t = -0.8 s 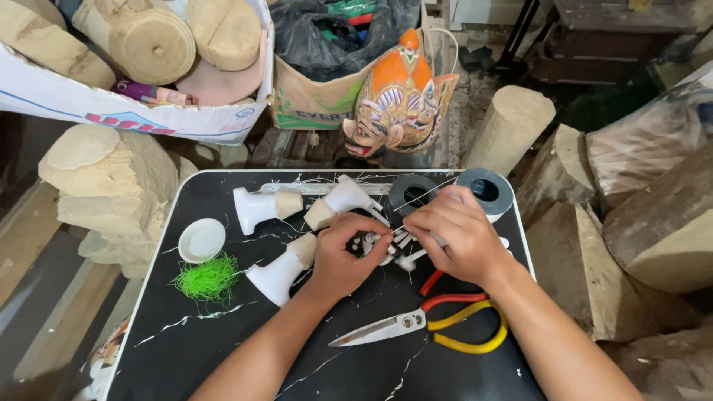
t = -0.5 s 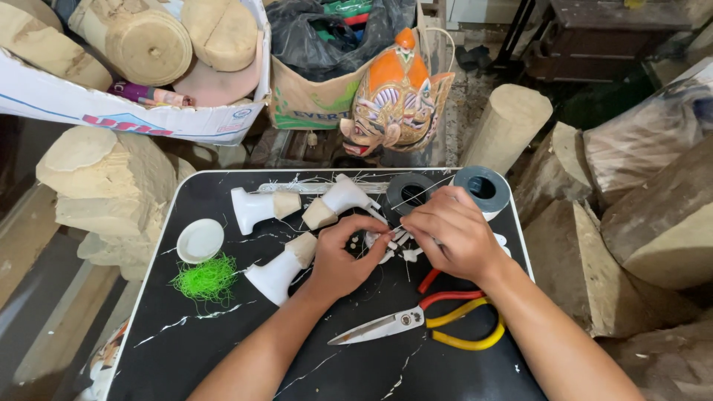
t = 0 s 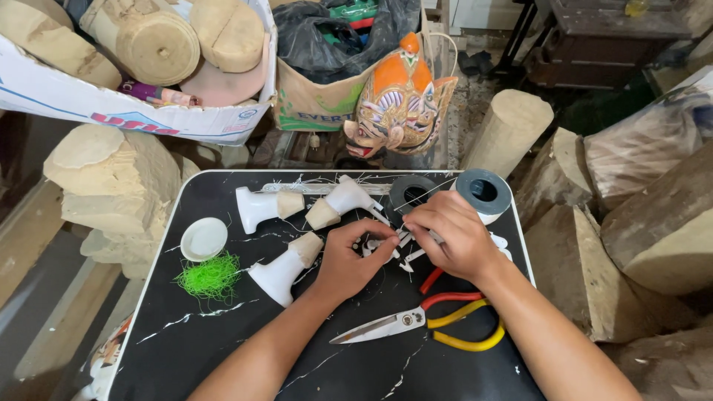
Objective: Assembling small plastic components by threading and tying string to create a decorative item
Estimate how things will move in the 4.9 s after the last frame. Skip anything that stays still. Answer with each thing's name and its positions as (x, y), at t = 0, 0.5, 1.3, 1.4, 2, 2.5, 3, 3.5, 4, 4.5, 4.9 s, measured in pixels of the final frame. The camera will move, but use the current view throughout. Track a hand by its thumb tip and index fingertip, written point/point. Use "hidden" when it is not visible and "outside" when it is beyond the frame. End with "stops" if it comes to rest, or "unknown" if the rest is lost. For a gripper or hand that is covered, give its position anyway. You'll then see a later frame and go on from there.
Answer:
small white plastic pieces on string: (404, 242) (400, 243) (397, 246) (396, 247) (396, 245) (397, 244) (389, 247) (397, 245) (398, 249) stops
right hand: (408, 221)/(403, 222) (397, 230)/(394, 220) (398, 229)/(396, 226) (396, 230)/(396, 227) (399, 230)/(396, 217) (397, 230)/(394, 227) (396, 234)/(398, 232) (407, 226)/(407, 232) (404, 231)/(401, 230) (402, 234)/(401, 236) (395, 233)/(392, 230)

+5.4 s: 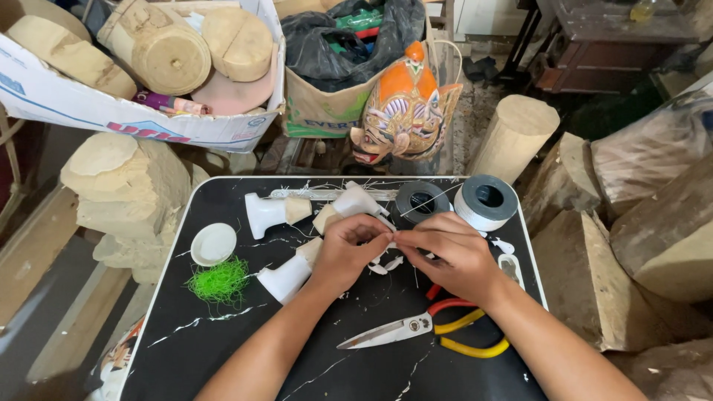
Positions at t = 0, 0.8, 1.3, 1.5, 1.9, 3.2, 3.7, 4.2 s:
left hand: (393, 235)/(391, 227) (392, 243)/(383, 238) (394, 241)/(388, 239) (393, 237)/(386, 237) (397, 243)/(388, 249) (394, 240)/(390, 244) (392, 239)/(388, 245) (391, 241)/(381, 245)

